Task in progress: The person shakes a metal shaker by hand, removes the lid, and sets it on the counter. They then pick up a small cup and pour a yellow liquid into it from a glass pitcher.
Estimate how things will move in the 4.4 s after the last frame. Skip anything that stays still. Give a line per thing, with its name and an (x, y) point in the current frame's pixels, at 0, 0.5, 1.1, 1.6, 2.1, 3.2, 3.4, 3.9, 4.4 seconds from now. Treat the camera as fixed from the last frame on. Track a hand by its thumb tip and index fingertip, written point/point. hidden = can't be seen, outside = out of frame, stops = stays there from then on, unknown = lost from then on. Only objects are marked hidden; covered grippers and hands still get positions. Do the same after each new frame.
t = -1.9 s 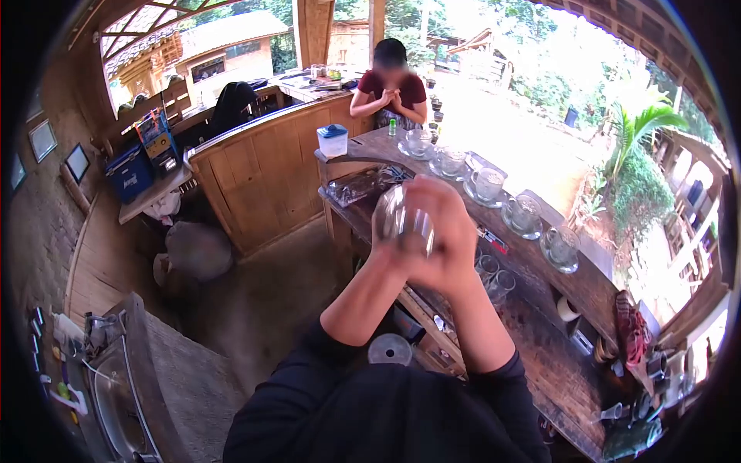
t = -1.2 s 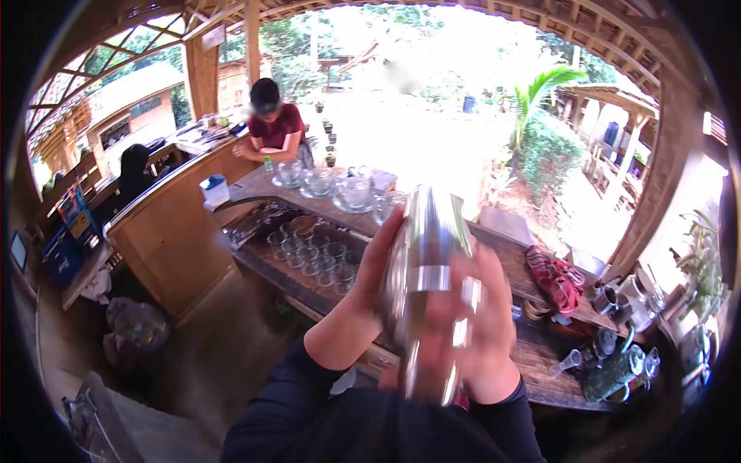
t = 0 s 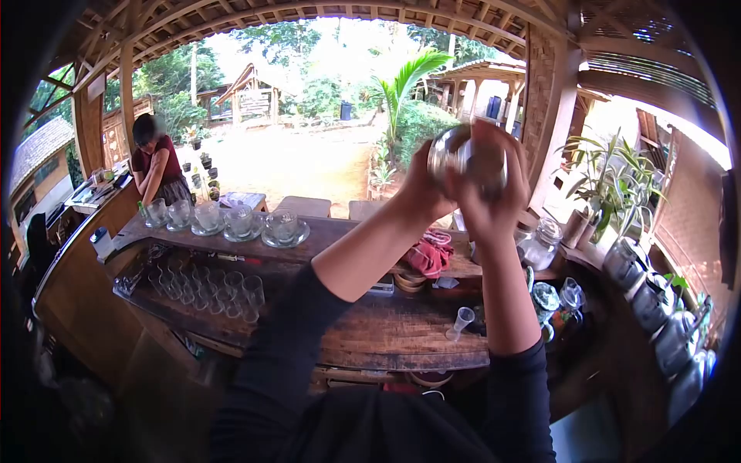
stainless steel cocktail shaker: (465, 162) (466, 156) (413, 228) (240, 273) (115, 292) (74, 315) (83, 309) (77, 308) (115, 282)
left hand: (436, 132)/(477, 135) (436, 139)/(466, 141) (396, 143)/(431, 134) (243, 189)/(292, 184) (111, 241)/(148, 231) (59, 285)/(78, 262) (81, 294)/(88, 276) (70, 274)/(87, 255) (118, 230)/(146, 222)
right hand: (452, 167)/(479, 128) (455, 159)/(480, 127) (374, 249)/(386, 213) (181, 311)/(162, 275) (109, 337)/(90, 301) (77, 347)/(68, 346) (70, 328)/(61, 293) (74, 338)/(59, 316) (95, 311)/(87, 296)

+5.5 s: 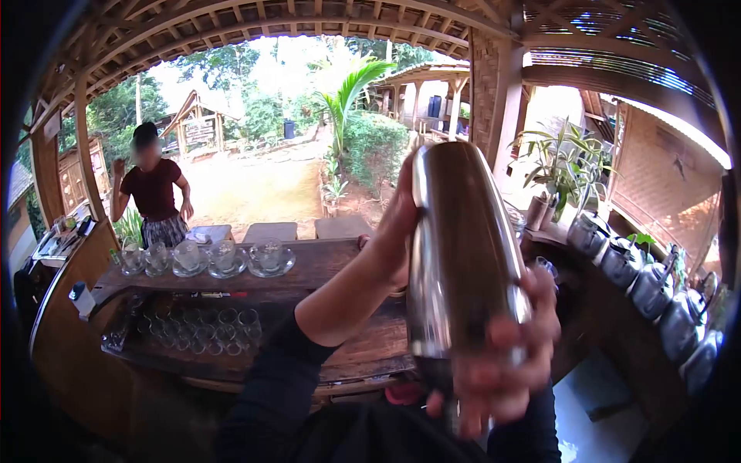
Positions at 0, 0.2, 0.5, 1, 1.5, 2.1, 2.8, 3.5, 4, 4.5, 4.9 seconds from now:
stainless steel cocktail shaker: (465, 278) (471, 189) (523, 260) (514, 264) (435, 271) (249, 273) (124, 378) (119, 341) (112, 342) (141, 315) (191, 300)
left hand: (412, 187)/(446, 170) (435, 170)/(460, 176) (481, 161)/(501, 153) (466, 170)/(488, 153) (402, 166)/(446, 165) (234, 251)/(266, 253) (101, 329)/(133, 296) (124, 324)/(139, 313) (118, 339)/(123, 328) (147, 310)/(160, 297) (185, 270)/(212, 261)
right hand: (444, 309)/(483, 319) (472, 204)/(489, 171) (505, 247)/(541, 217) (500, 247)/(528, 216) (411, 284)/(428, 262) (223, 307)/(228, 265) (145, 430)/(118, 427) (108, 356)/(99, 335) (109, 397)/(98, 374) (119, 349)/(112, 321) (171, 324)/(157, 302)

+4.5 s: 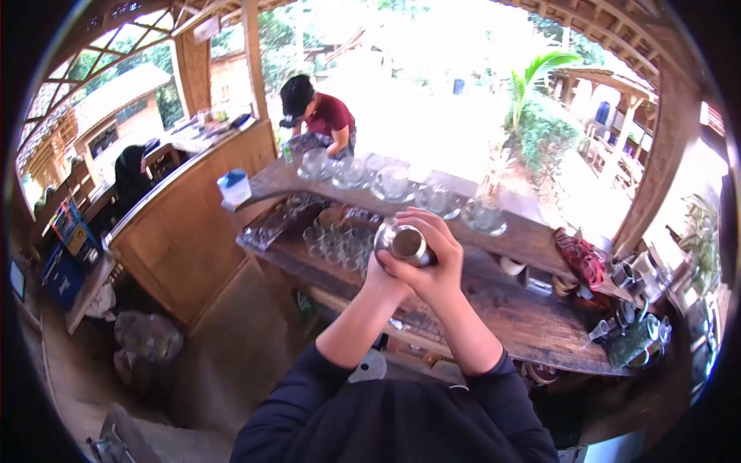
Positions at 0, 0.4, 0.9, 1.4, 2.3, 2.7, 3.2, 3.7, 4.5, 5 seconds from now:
stainless steel cocktail shaker: (402, 241) (506, 251) (627, 244) (684, 254) (696, 268) (682, 304) (577, 319) (454, 315) (397, 294) (506, 287)
left hand: (382, 232)/(408, 223) (477, 211)/(510, 213) (611, 218)/(627, 220) (675, 232)/(684, 238) (688, 212)/(696, 221) (691, 239)/(703, 226) (561, 269)/(590, 255) (418, 257)/(456, 226) (381, 225)/(412, 214) (485, 225)/(513, 225)
right hand: (381, 281)/(391, 246) (511, 276)/(528, 253) (632, 259)/(652, 235) (686, 264)/(700, 248) (699, 274)/(716, 267) (668, 305)/(690, 283) (557, 358)/(567, 360) (446, 383)/(438, 384) (383, 338)/(393, 316) (511, 331)/(509, 334)

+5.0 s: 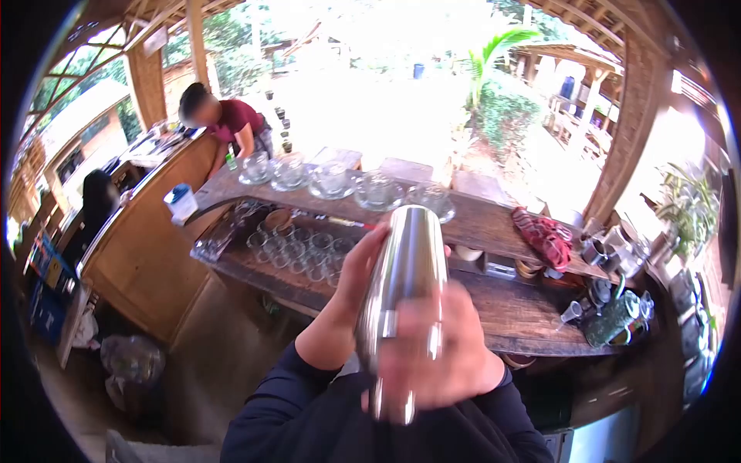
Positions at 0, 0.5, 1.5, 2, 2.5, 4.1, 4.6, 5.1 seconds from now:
stainless steel cocktail shaker: (402, 303) (602, 296) (701, 306) (700, 300) (688, 259) (656, 227) (552, 239) (400, 281)
left hand: (382, 228)/(423, 223) (573, 198)/(592, 207) (701, 230)/(710, 222) (692, 215)/(705, 231) (679, 194)/(689, 206) (644, 205)/(646, 203) (528, 206)/(551, 210) (377, 231)/(409, 239)
right hand: (399, 360)/(393, 365) (599, 351)/(619, 352) (700, 300)/(718, 283) unknown

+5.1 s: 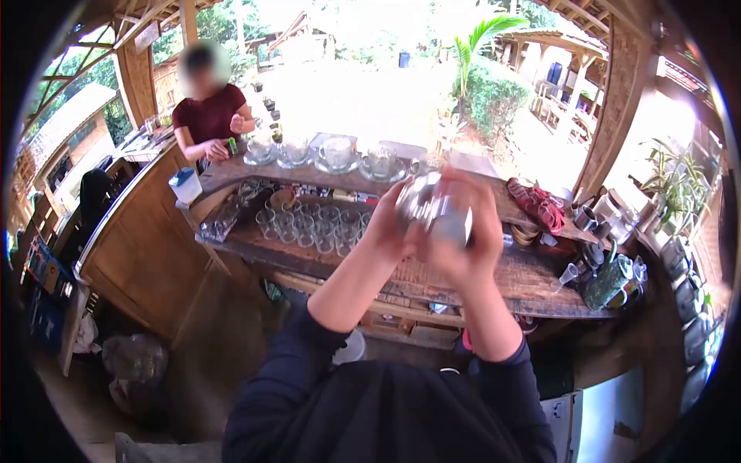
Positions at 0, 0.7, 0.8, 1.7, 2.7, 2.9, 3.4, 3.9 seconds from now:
stainless steel cocktail shaker: (433, 208) (540, 270) (558, 239) hidden hidden hidden (698, 242) (673, 213)
left hand: (404, 177)/(431, 182) (506, 195)/(565, 171) (543, 176)/(569, 184) unknown
right hand: (422, 222)/(442, 187) (503, 356)/(505, 375) (558, 267)/(569, 249) unknown

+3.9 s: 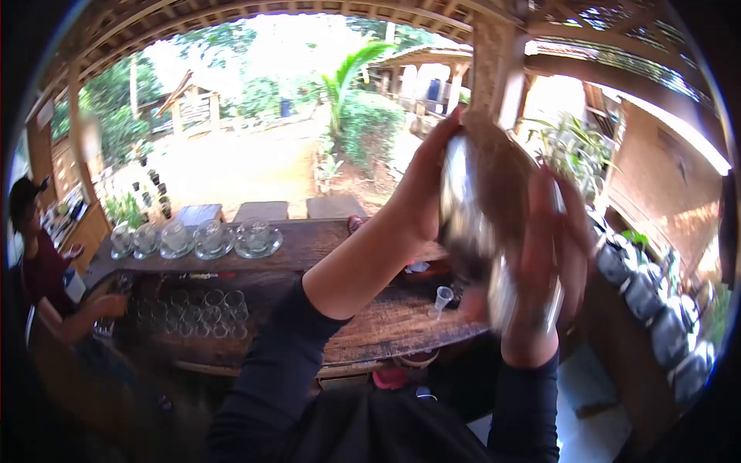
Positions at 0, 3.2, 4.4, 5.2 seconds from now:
stainless steel cocktail shaker: (496, 220) (117, 320) (122, 348) (405, 214)
left hand: (452, 110)/(504, 128) (114, 320)/(129, 305) (98, 297)/(130, 264) (359, 215)/(381, 213)
right hand: (505, 221)/(558, 157) (101, 343)/(97, 312) (147, 425)/(141, 432) (383, 219)/(404, 191)

